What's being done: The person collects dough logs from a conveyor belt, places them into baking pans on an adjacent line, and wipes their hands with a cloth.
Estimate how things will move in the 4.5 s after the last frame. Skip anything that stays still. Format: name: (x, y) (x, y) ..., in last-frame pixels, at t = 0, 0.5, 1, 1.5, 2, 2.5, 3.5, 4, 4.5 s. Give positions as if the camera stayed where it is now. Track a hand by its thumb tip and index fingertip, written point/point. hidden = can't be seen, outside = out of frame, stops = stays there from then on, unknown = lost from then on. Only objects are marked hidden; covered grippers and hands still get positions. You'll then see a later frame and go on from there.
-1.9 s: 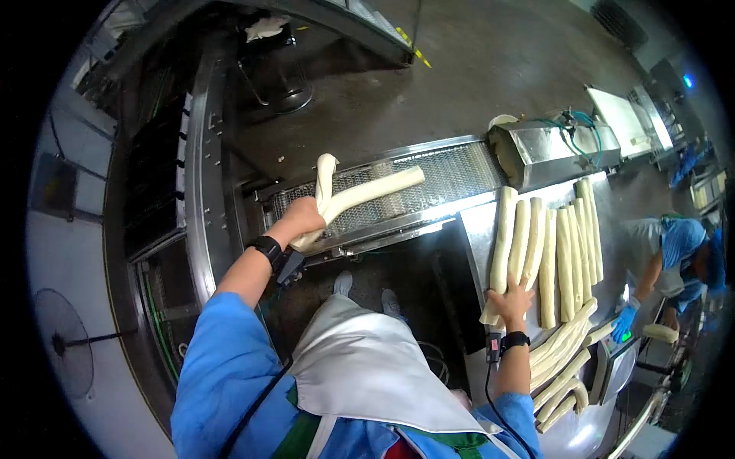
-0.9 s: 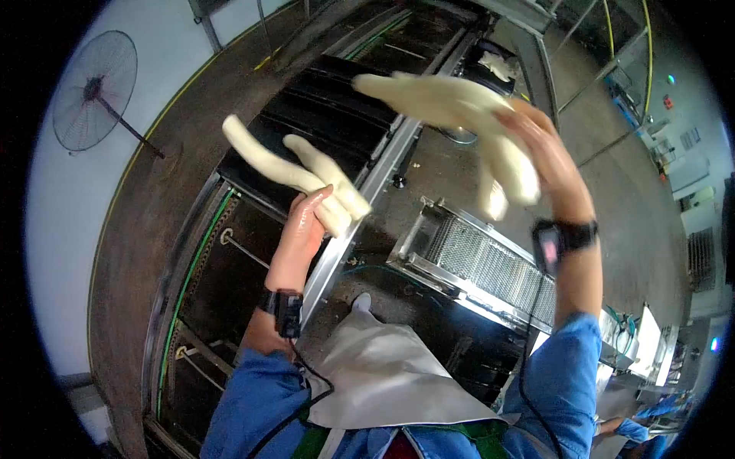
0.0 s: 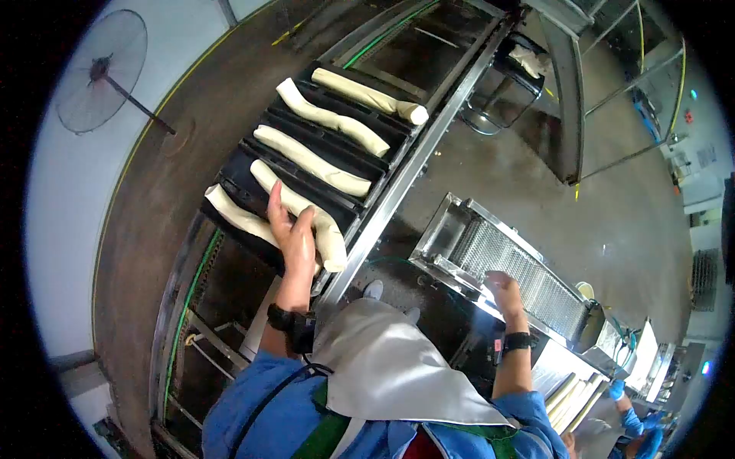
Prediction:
pair of dough logs: (276, 218) (261, 224) (251, 233) (242, 238) (277, 274) hidden hidden hidden hidden
bunch of three dough logs: (336, 123) (336, 123) (336, 123) (340, 152) (380, 169) hidden hidden hidden hidden
black five-slot baking pan: (312, 166) (312, 166) (312, 166) (332, 158) (394, 187) hidden hidden (401, 416) (401, 416)
single dough log: (525, 446) (525, 446) (525, 446) (525, 446) (525, 446) (525, 446) (540, 430) (596, 406) (582, 379)
left hand: (302, 206)/(274, 186) (244, 192)/(224, 185) (246, 203)/(224, 192) (314, 153)/(293, 146) (382, 175)/(357, 162) (470, 168)/(471, 148) (576, 386)/(573, 371) (570, 369)/(566, 361) (547, 256)/(543, 245)
right hand: (489, 278)/(489, 272) (492, 264)/(490, 257) (489, 232)/(486, 227) (530, 259)/(528, 257) (548, 256)/(545, 254) (574, 371)/(578, 370) (539, 430)/(541, 434) (591, 427)/(597, 418) (576, 376)/(587, 388)

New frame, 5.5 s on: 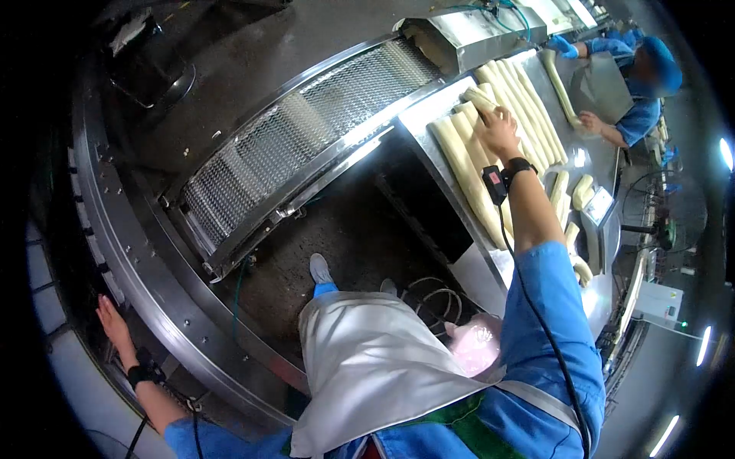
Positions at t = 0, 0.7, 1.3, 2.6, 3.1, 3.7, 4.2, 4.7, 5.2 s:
single dough log: (496, 124) (518, 163) (518, 163) (518, 163) (518, 163) (518, 163) (518, 163) (518, 163) hidden
black five-slot baking pan: (83, 235) (193, 417) hidden hidden outside stops
black five-slot baking pan: hidden hidden hidden (402, 263) (317, 356) (218, 421) outside stops
bunch of five dough logs: (480, 166) (480, 166) (480, 166) (480, 166) (480, 166) (480, 166) (480, 166) (469, 187) (443, 203)
left hand: (107, 301)/(102, 296) (272, 447)/(277, 448) (351, 263)/(347, 251) (360, 276)/(358, 273) outside outside (261, 419)/(256, 409) (493, 236)/(473, 224) (461, 247)/(450, 230)
right hand: (478, 129)/(483, 107) (482, 213)/(490, 186) (440, 278)/(439, 277) (481, 316)/(482, 312) (454, 290)/(455, 287) (144, 363)/(132, 356) (476, 207)/(495, 186) (526, 204)/(531, 187) (490, 206)/(479, 206)

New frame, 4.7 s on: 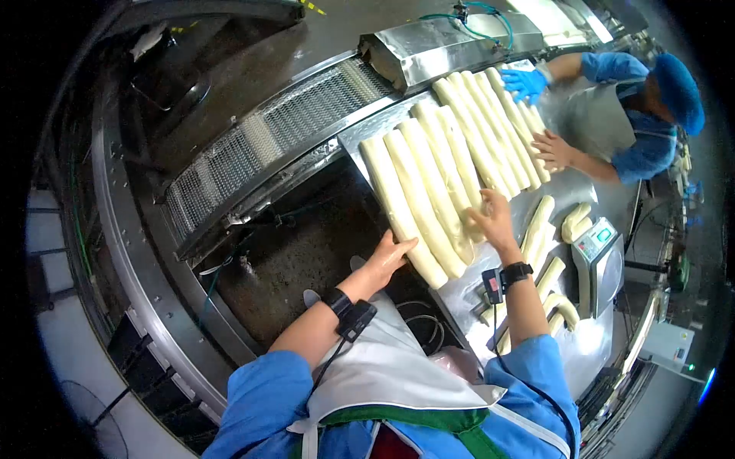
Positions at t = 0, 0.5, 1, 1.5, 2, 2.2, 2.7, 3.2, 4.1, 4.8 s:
black five-slot baking pan: (155, 384) (155, 384) (155, 384) (155, 384) (155, 384) (155, 384) (237, 443) (248, 434) outside hidden
bunch of five dough logs: (425, 193) (382, 206) (217, 404) (217, 437) (222, 442) (229, 424) (234, 440) (244, 435) outside hidden
left hand: (415, 238)/(407, 228) (360, 243)/(361, 227) outside/(215, 456) outside outside (246, 444)/(247, 447) outside outside outside unknown
right hand: (470, 207)/(485, 189) (409, 204)/(401, 205) (219, 412)/(204, 397) (182, 403)/(173, 392) (179, 402)/(171, 403) (181, 381)/(171, 382) (182, 386)/(174, 381) (214, 421)/(222, 415) outside outside

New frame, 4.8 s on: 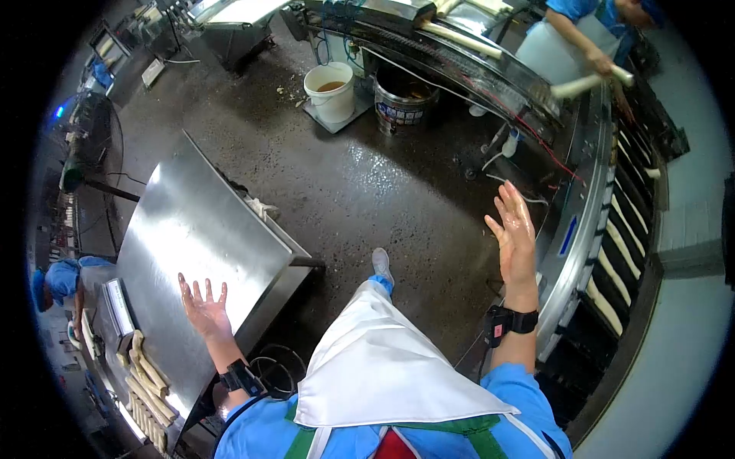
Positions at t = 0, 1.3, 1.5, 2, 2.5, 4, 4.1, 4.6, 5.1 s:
cream cloth: (262, 210) (262, 210) (262, 210) (248, 217) (262, 173) (332, 19) (331, 32) (329, 29) (374, 33)
right hand: (517, 212)/(512, 183) (307, 58)/(312, 62) (292, 79)/(299, 83) (295, 116)/(300, 119) (282, 106)/(286, 110) (320, 35)/(314, 36) (315, 48)/(311, 45) (335, 48)/(318, 23) (373, 40)/(367, 31)

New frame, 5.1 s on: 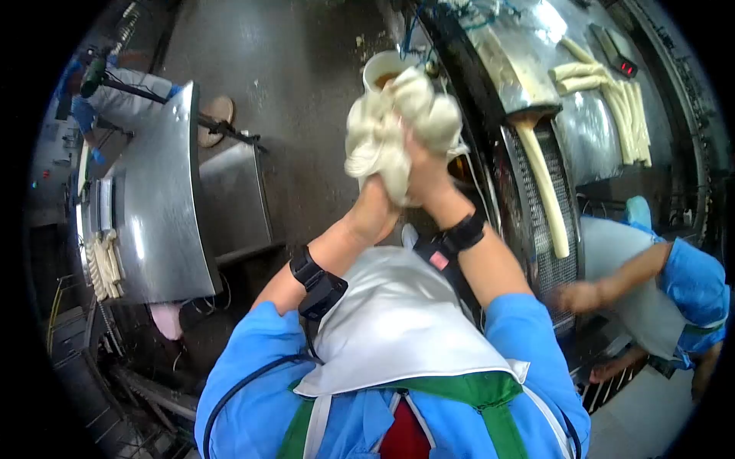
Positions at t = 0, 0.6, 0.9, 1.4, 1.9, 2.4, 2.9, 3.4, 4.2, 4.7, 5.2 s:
cream cloth: (399, 129) (417, 276) (465, 253) (466, 240) (448, 279) (369, 281) (368, 269) (429, 256) (424, 221) (299, 86) (304, 97)
left hand: (377, 156)/(412, 147) (268, 242)/(280, 241) (284, 248)/(294, 250) (286, 224)/(293, 225) (277, 273)/(280, 275) (277, 288)/(281, 289) (287, 312)/(291, 314) (315, 320)/(319, 322) (300, 165)/(302, 163) (296, 91)/(318, 87) (282, 88)/(292, 84)
right hand: (391, 140)/(392, 114) (403, 292)/(402, 289) (468, 247)/(461, 257) (467, 241)/(460, 253) (438, 275)/(436, 288) (360, 294)/(360, 305) (361, 274)/(372, 269) (425, 270)/(427, 269) (439, 228)/(439, 226) (331, 89)/(323, 91) (313, 114)/(306, 100)

